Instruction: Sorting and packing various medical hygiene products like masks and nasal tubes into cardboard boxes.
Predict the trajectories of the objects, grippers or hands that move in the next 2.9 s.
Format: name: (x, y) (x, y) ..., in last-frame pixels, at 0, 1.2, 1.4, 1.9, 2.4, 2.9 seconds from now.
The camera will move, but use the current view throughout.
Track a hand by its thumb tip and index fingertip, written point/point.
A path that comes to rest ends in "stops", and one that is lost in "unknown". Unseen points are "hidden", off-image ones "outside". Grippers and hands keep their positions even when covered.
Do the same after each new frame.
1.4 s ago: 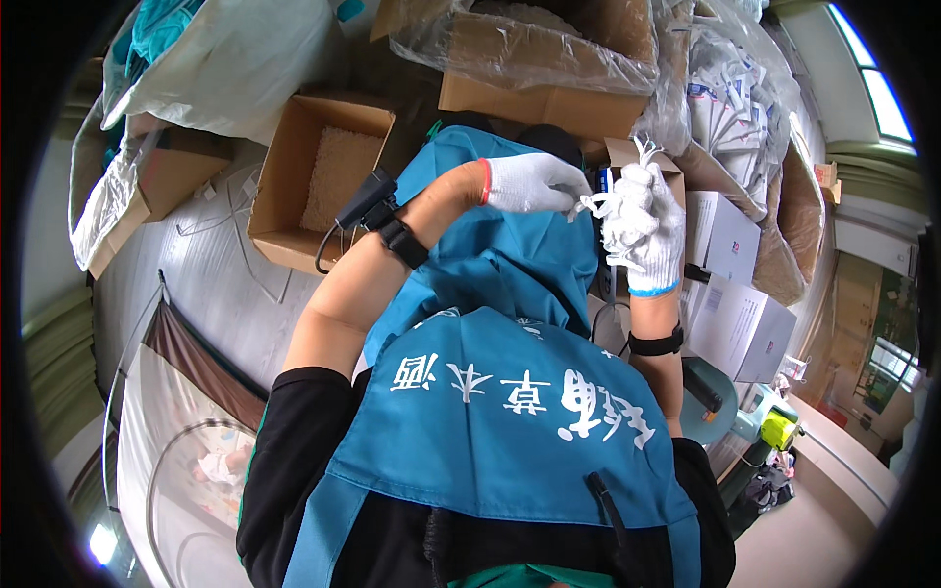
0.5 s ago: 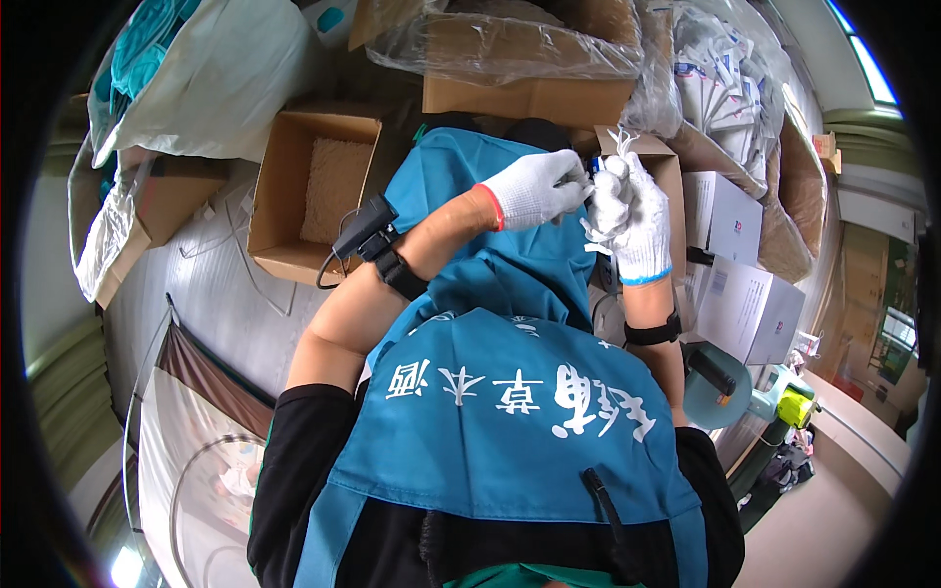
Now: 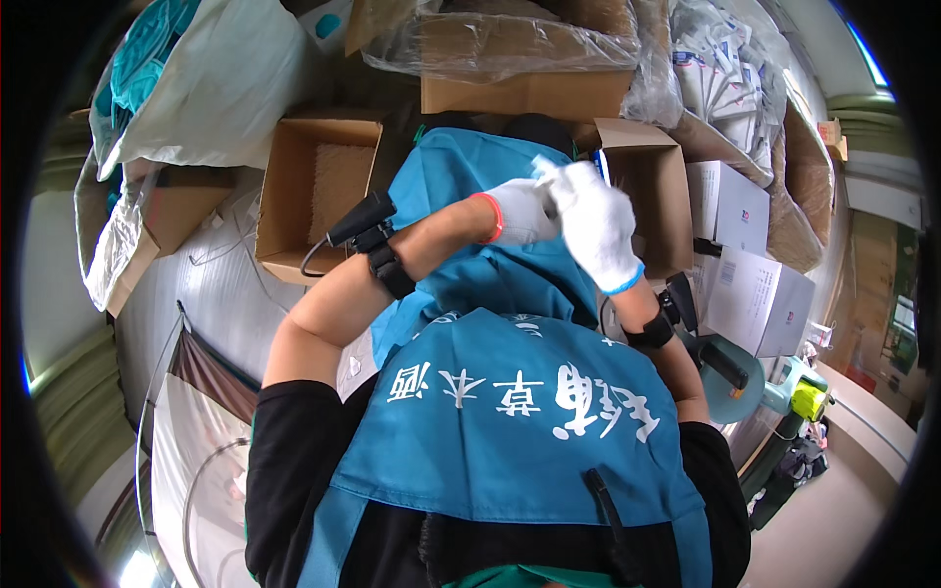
bundle of white elastic ear loops: (559, 188) (663, 211) (633, 181) (622, 204) (595, 213) (579, 209)
left hand: (558, 229)/(556, 224) (388, 194)/(388, 218) (496, 178)/(509, 194) (579, 241)/(574, 235) (542, 240)/(554, 248) (537, 256)/(531, 260)
right hand: (561, 181)/(566, 181) (678, 164)/(672, 178) (670, 131)/(657, 154) (641, 150)/(637, 167) (608, 154)/(621, 180) (587, 187)/(572, 200)

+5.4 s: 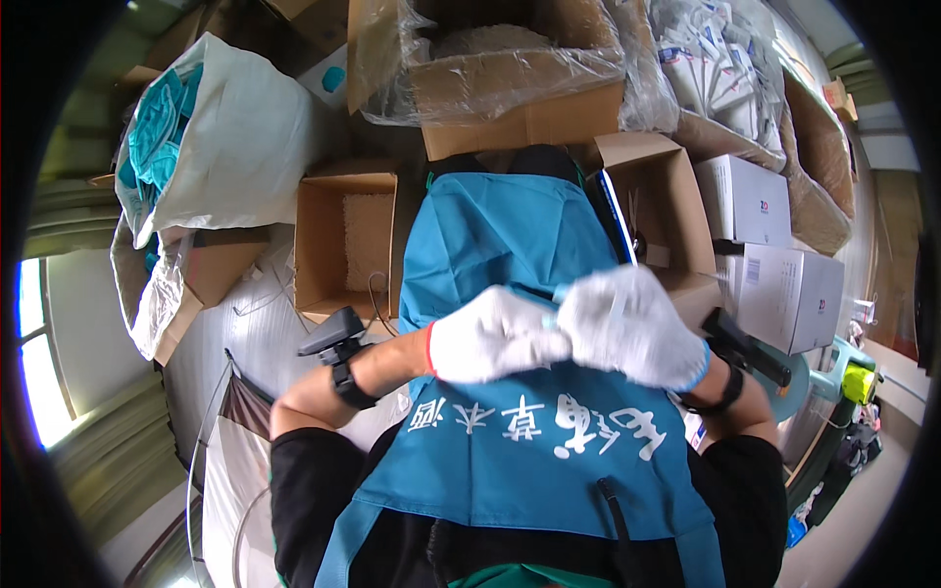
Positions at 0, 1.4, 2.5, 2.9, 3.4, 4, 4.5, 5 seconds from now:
bundle of white elastic ear loops: (559, 313) (455, 117) hidden hidden hidden hidden hidden hidden
black-handled scissors: hidden (675, 227) (690, 221) (733, 194) (741, 197) (751, 200) stops
open empty white mask box with brown interior: (656, 218) (656, 218) (672, 212) (732, 224) (687, 186) (578, 211) (597, 224) (604, 228)
left hand: (556, 349)/(541, 361) (438, 105)/(460, 121) (604, 223)/(603, 227) (657, 282)/(674, 277) (540, 265)/(588, 251) (442, 308)/(484, 290) (475, 284)/(511, 265) (543, 202)/(563, 198)
right hand: (567, 326)/(578, 343) (576, 242)/(548, 231) (682, 233)/(687, 231) (746, 193)/(761, 197) (737, 176)/(726, 163) (724, 229)/(715, 213) unknown

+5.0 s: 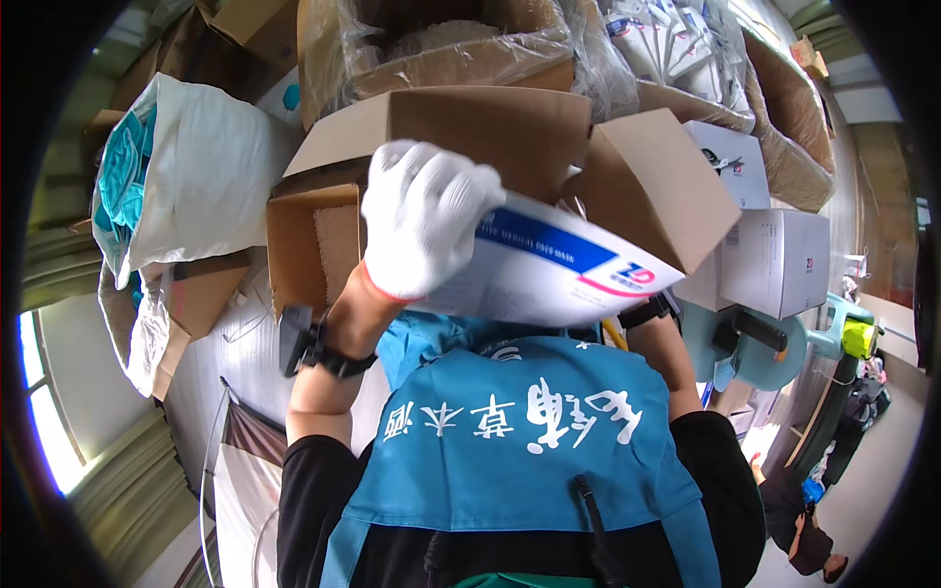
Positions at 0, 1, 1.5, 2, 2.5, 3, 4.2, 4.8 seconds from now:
open empty white mask box with brown interior: (522, 213) (440, 101) (568, 88) outside (591, 20) (609, 56) (638, 236) (684, 273)
left hand: (473, 196)/(489, 189) (426, 108)/(438, 10) (570, 186)/(569, 100) (424, 110)/(439, 75) (395, 77)/(390, 57) (442, 65)/(440, 59) (467, 232)/(497, 218) (501, 231)/(536, 205)

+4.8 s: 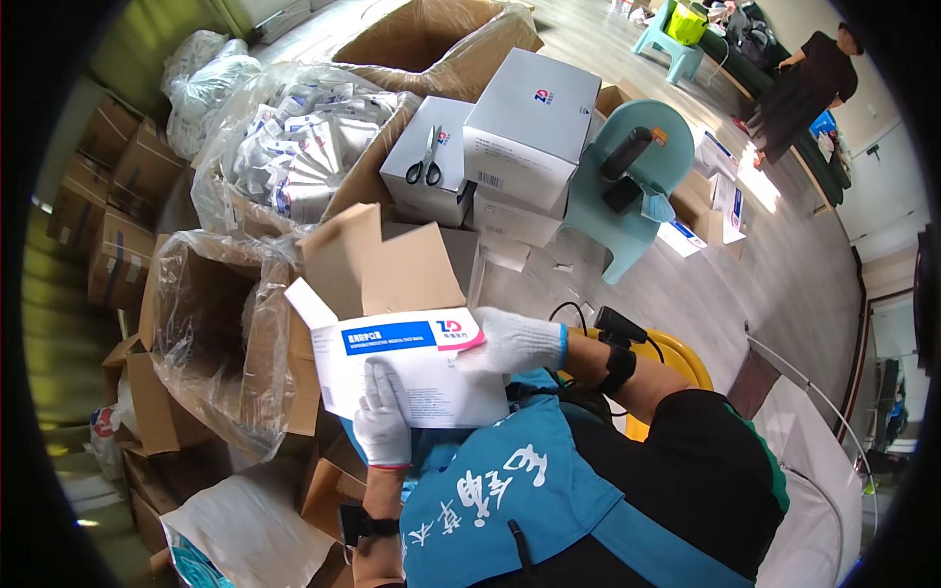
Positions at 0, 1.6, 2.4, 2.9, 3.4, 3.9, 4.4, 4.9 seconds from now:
open empty white mask box with brown interior: (404, 338) (612, 68) (625, 102) (596, 110) (585, 157) (578, 162) stops
left hand: (386, 399)/(375, 366) (409, 6)/outside (412, 317)/(405, 280) (403, 362)/(393, 331) (407, 385)/(396, 358) (411, 390)/(403, 366) stops
right hand: (461, 370)/(448, 349) (745, 52)/(736, 19) (659, 106)/(660, 105) (612, 85)/(614, 84) (595, 127)/(599, 129) (589, 117)/(594, 119) (601, 114)/(604, 117) (594, 130)/(597, 132)

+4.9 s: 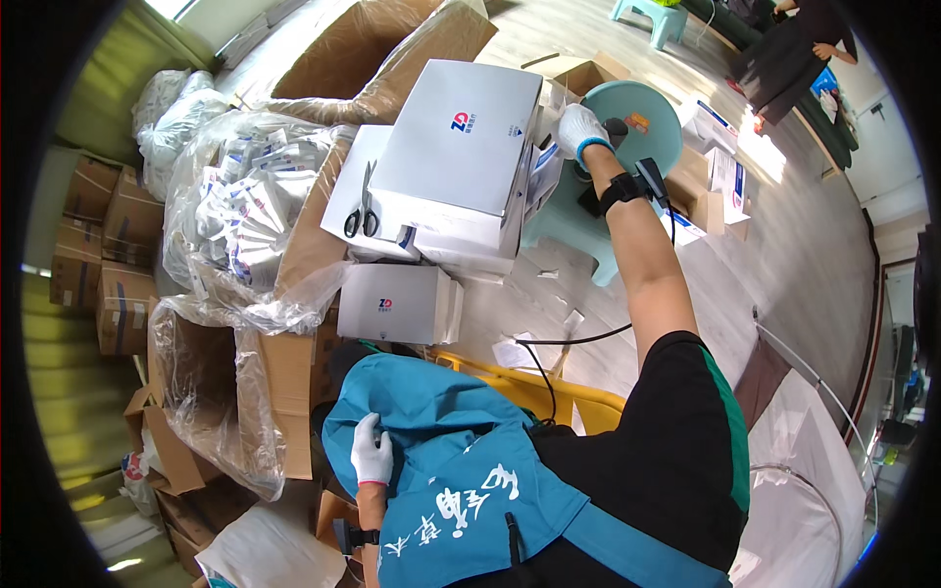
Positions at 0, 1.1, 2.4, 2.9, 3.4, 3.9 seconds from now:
open empty white mask box with brown interior: (544, 165) (546, 184) hidden hidden hidden hidden
left hand: (384, 434)/(376, 416) (383, 426)/(376, 409) (387, 426)/(380, 412) (389, 425)/(381, 410) (369, 386)/(360, 368) (412, 332)/(383, 287)
right hand: (561, 130)/(566, 130) (568, 243)/(569, 226) (546, 197)/(541, 199) (555, 182)/(549, 183) (557, 91)/(554, 107) (540, 69)/(540, 76)

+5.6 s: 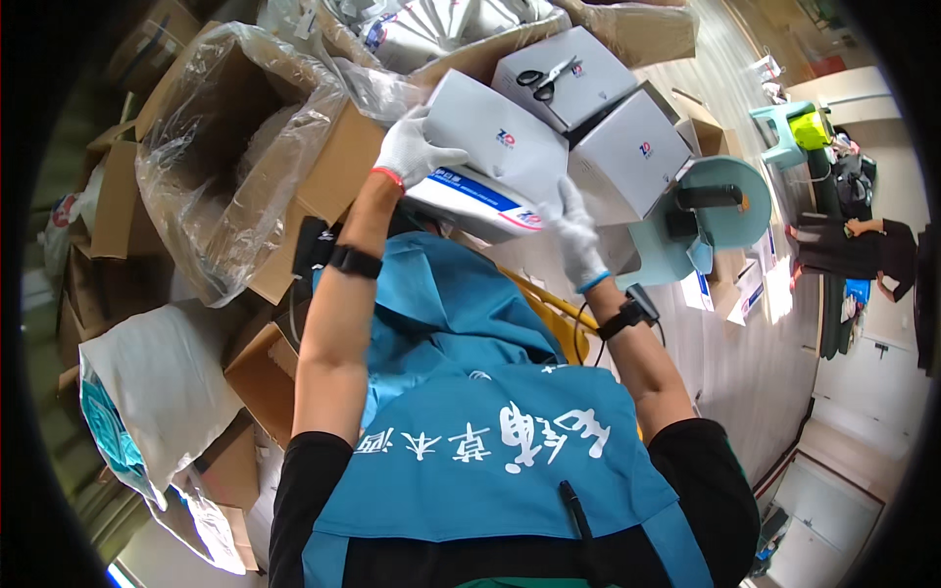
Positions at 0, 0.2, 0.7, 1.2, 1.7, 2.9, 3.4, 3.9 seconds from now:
left hand: (453, 152)/(447, 133) (435, 159)/(423, 129) (424, 180)/(401, 160) (439, 167)/(446, 159) (448, 182)/(448, 173) (472, 189)/(464, 184) (450, 220)/(448, 221) (451, 222)/(448, 221)
right hand: (549, 205)/(568, 174) (517, 204)/(541, 173) (490, 197)/(494, 146) (488, 203)/(491, 151) (484, 206)/(486, 161) (479, 195)/(478, 156) (477, 211)/(469, 152) (475, 210)/(465, 175)

